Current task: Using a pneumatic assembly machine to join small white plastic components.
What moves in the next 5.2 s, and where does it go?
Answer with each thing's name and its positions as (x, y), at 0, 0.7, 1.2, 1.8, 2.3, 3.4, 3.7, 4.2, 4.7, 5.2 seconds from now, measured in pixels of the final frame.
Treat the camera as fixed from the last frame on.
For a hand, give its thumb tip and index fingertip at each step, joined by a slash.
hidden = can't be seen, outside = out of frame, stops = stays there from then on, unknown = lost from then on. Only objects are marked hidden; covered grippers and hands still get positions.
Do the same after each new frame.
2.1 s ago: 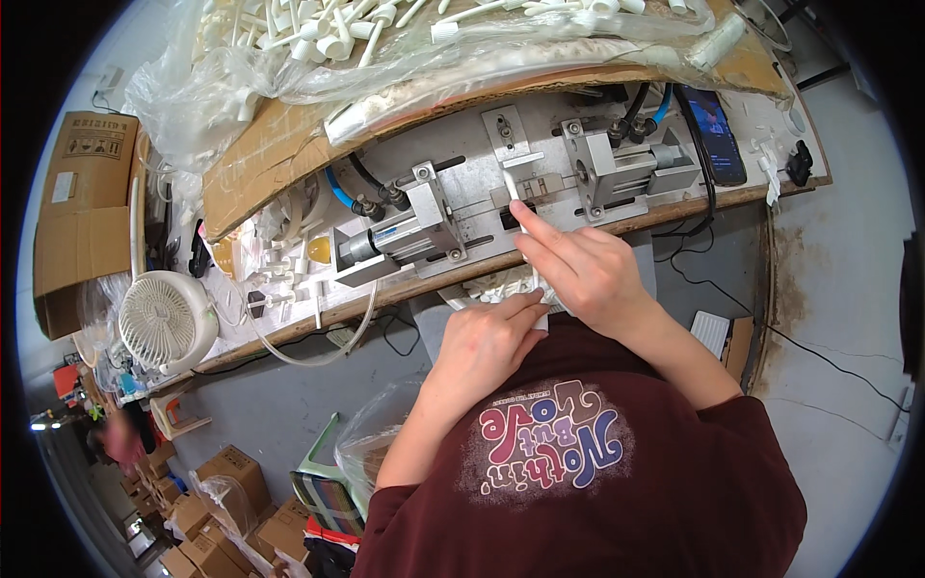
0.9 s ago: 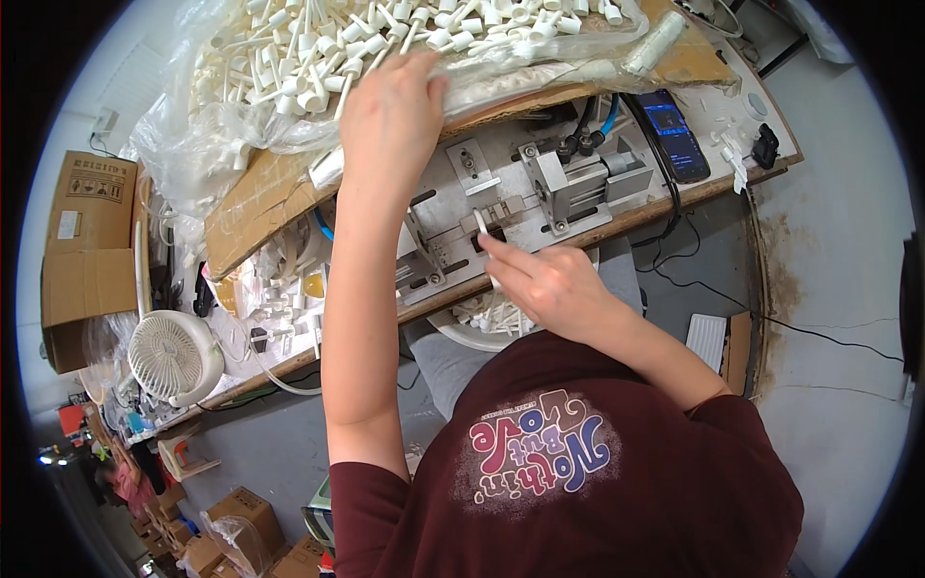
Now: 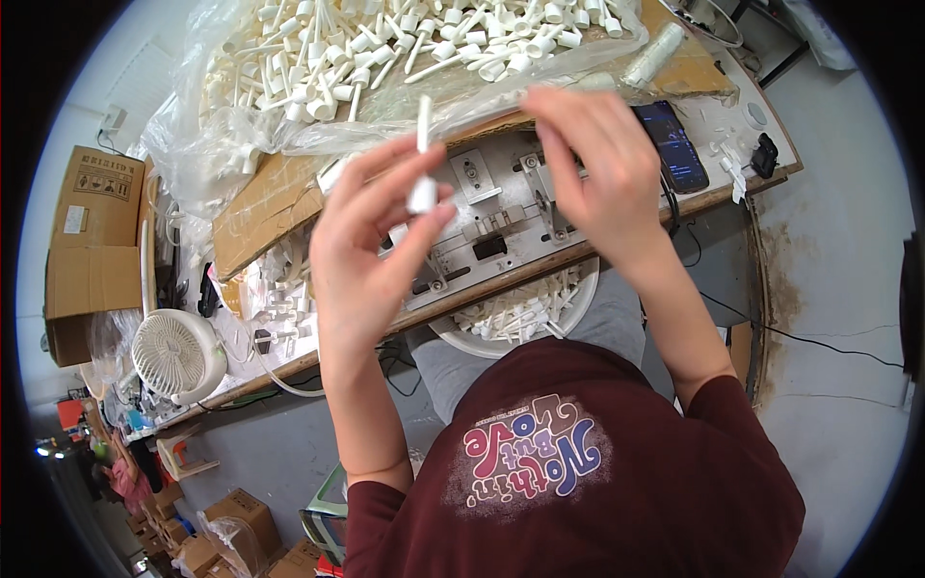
white plastic cap with stem: (423, 162) (490, 255) (485, 237) (484, 234) (485, 235) (487, 231) (485, 231) hidden hidden hidden
white plastic cap with stem: hidden hidden hidden hidden hidden (528, 169) (538, 236) (507, 267) (487, 236) (485, 233)
white plastic cap with stem: hidden hidden hidden hidden hidden (570, 133) (561, 200) (553, 225) (577, 239) (547, 267)
white plastic cap with stem: hidden hidden hidden hidden hidden (584, 155) (581, 211) (571, 232) (552, 226) (560, 223)
left hand: (453, 210)/(441, 148) (500, 289)/(498, 257) (502, 276)/(498, 253) (501, 276)/(497, 253) (503, 277)/(496, 254) (506, 276)/(500, 254) (501, 279)/(495, 257) (518, 310)/(512, 280) (500, 281)/(496, 259) (500, 278)/(495, 256)
right hand: (542, 122)/(532, 98) (472, 70)/(456, 49) (472, 71)/(468, 62) (481, 75)/(463, 61) (485, 67)/(466, 55) (524, 144)/(521, 140) (522, 210)/(535, 216) (529, 230)/(522, 223) (559, 250)/(557, 229) (546, 260)/(549, 252)

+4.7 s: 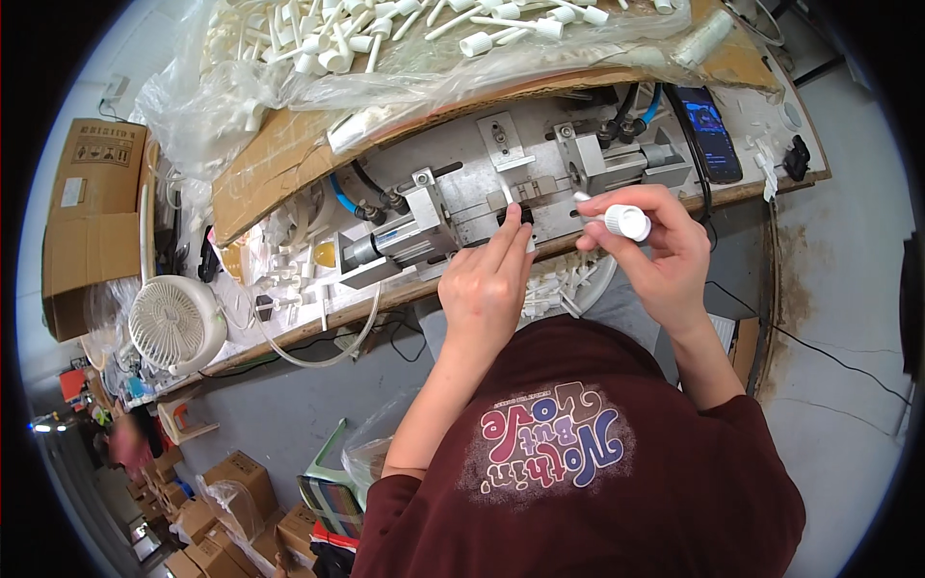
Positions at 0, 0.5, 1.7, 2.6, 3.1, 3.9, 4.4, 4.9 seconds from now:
white plastic cap with stem: (616, 220) (580, 247) (552, 267) (508, 210) (507, 203) stops
white plastic cap with stem: (590, 202) (598, 200) (574, 221) (587, 211) (560, 219) (549, 224) (551, 220) (544, 218)
left hand: (523, 255)/(520, 231) (523, 252)/(519, 228) (548, 310)/(543, 265) (513, 256)/(515, 232) (514, 255)/(517, 228) (512, 257)/(519, 228) (521, 254)/(521, 226) (520, 253)/(521, 227)
right hand: (595, 229)/(595, 207) (579, 239)/(585, 231) (552, 266)/(555, 258) (563, 255)/(572, 227) (558, 267)/(557, 243) (555, 269)/(556, 245) (557, 267)/(555, 241) (550, 267)/(551, 239)

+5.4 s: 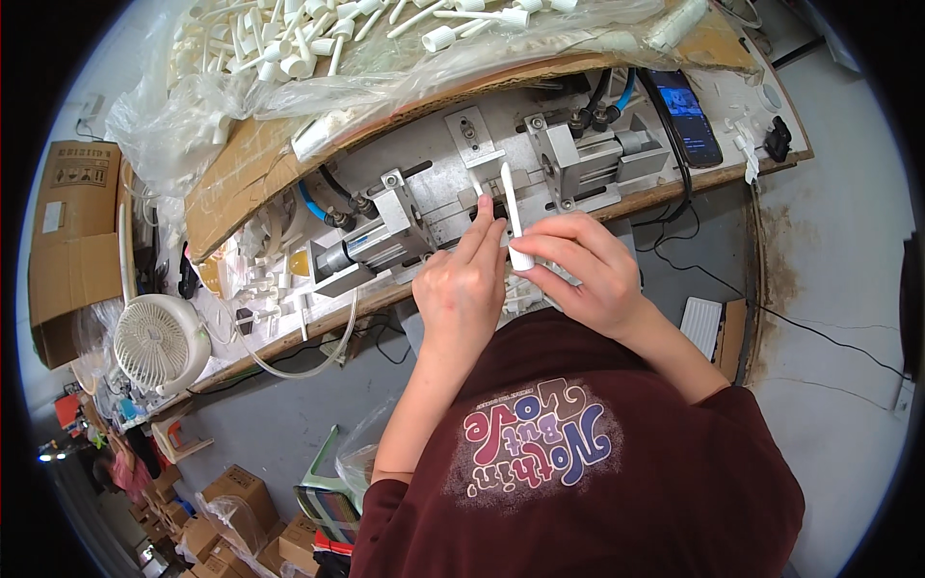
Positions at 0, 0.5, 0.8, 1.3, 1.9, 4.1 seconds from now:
white plastic cap with stem: (483, 199) (516, 305) (511, 307) (510, 298) (509, 302) hidden
white plastic cap with stem: (515, 220) (494, 218) (485, 204) (483, 199) stops
left hand: (497, 248)/(495, 224) (510, 334)/(515, 310) (509, 328)/(514, 310) (504, 324)/(510, 300) (508, 326)/(509, 305) (512, 315)/(506, 295)
right hand: (526, 268)/(525, 241) (515, 260)/(506, 237) (512, 261)/(502, 239) (509, 255)/(509, 242) (508, 249)/(503, 240) (509, 250)/(510, 242)

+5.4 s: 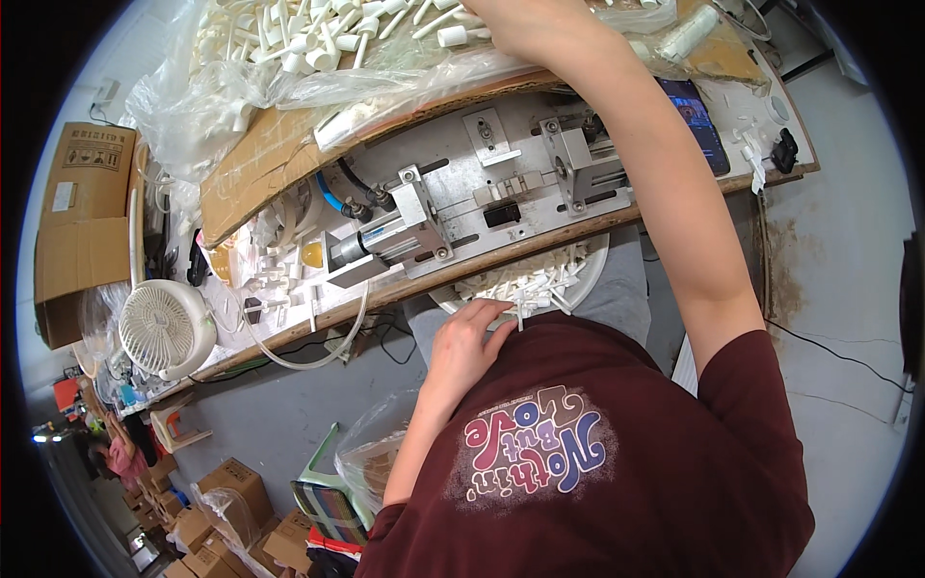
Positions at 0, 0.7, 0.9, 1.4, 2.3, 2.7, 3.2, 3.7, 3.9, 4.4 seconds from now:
white plastic cap with stem: hidden (514, 243) (506, 236) (501, 210) (498, 197) (501, 217) hidden hidden hidden hidden
white plastic cap with stem: hidden (511, 145) (534, 144) (572, 184) (562, 251) (561, 263) (504, 211) (499, 199) (499, 198) (500, 211)
white plastic cap with stem: hidden (529, 166) (554, 183) (568, 187) (591, 251) (583, 261) (569, 227) (569, 249) (571, 251) (583, 237)
left hand: (510, 325)/(507, 309) (508, 285)/(486, 228) (514, 290)/(503, 247) (507, 257)/(505, 228) (512, 251)/(511, 226) (552, 314)/(562, 276) (515, 255)/(509, 229) (513, 246)/(509, 224) (516, 247)/(514, 224) (541, 275)/(539, 237)
right hand: (498, 15)/(495, 14) (528, 220)/(505, 187) (550, 211)/(538, 178) (570, 202)/(574, 181) (573, 221)/(577, 225) (555, 224)/(565, 239) (576, 230)/(560, 205) (571, 239)/(564, 231) (570, 237)/(565, 233) (578, 213)/(582, 220)

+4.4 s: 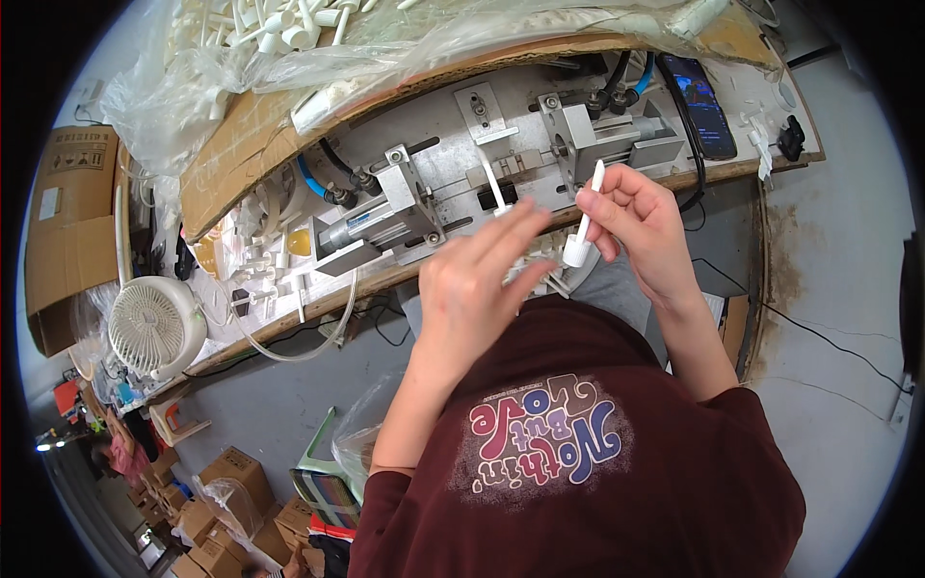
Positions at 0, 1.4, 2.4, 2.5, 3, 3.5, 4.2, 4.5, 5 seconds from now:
white plastic cap with stem: (585, 221) (499, 189) (536, 282) (536, 283) hidden hidden hidden hidden hidden
white plastic cap with stem: hidden hidden hidden hidden hidden (439, 47) (495, 202) (495, 183) (495, 179)
white plastic cap with stem: hidden hidden hidden hidden hidden (497, 149) (627, 186) (625, 191) (585, 207)
left hand: (540, 261)/(538, 220) (511, 232)/(507, 207) (533, 316)/(534, 295) (534, 315)/(534, 294) (537, 318)/(539, 269) (475, 254)/(432, 202) (502, 247)/(500, 217) (506, 232)/(504, 208) (514, 231)/(511, 205)
right hand: (581, 196)/(584, 203) (557, 219)/(550, 213) outside outside outside (465, 99)/(441, 77) (590, 201)/(601, 152) (590, 216)/(603, 157) (557, 241)/(593, 162)

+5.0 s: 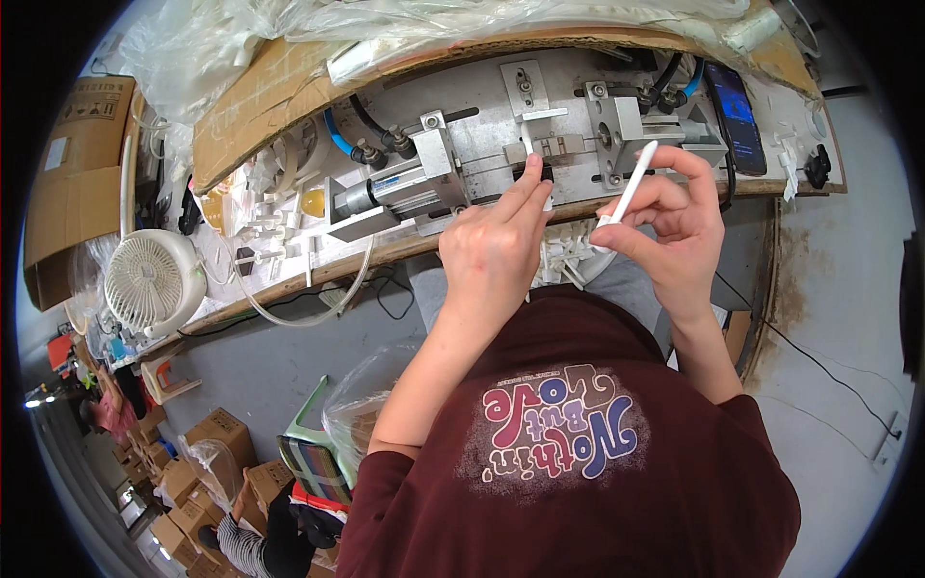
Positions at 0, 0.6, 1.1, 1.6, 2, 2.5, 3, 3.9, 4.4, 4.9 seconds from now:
white plastic cap with stem: (532, 159) (539, 195) hidden hidden hidden hidden hidden hidden hidden hidden
white plastic cap with stem: (624, 199) (604, 226) (536, 183) (531, 163) (529, 161) (529, 160) (530, 159) (537, 178) hidden hidden
left hand: (544, 215)/(544, 188) (579, 274)/(587, 242) (536, 224)/(542, 197) (535, 211)/(538, 188) (536, 213)/(539, 185) (535, 212)/(541, 185) (540, 212)/(542, 187) (539, 224)/(543, 201) (524, 280)/(513, 253) (450, 243)/(425, 236)
right hand: (592, 230)/(637, 156) (583, 255)/(621, 188) (589, 224)/(603, 182) (578, 232)/(587, 189) (574, 238)/(577, 204) (555, 255)/(556, 231) (558, 262)/(560, 240) (561, 264)/(563, 246) (560, 289)/(554, 273) (543, 289)/(537, 264)

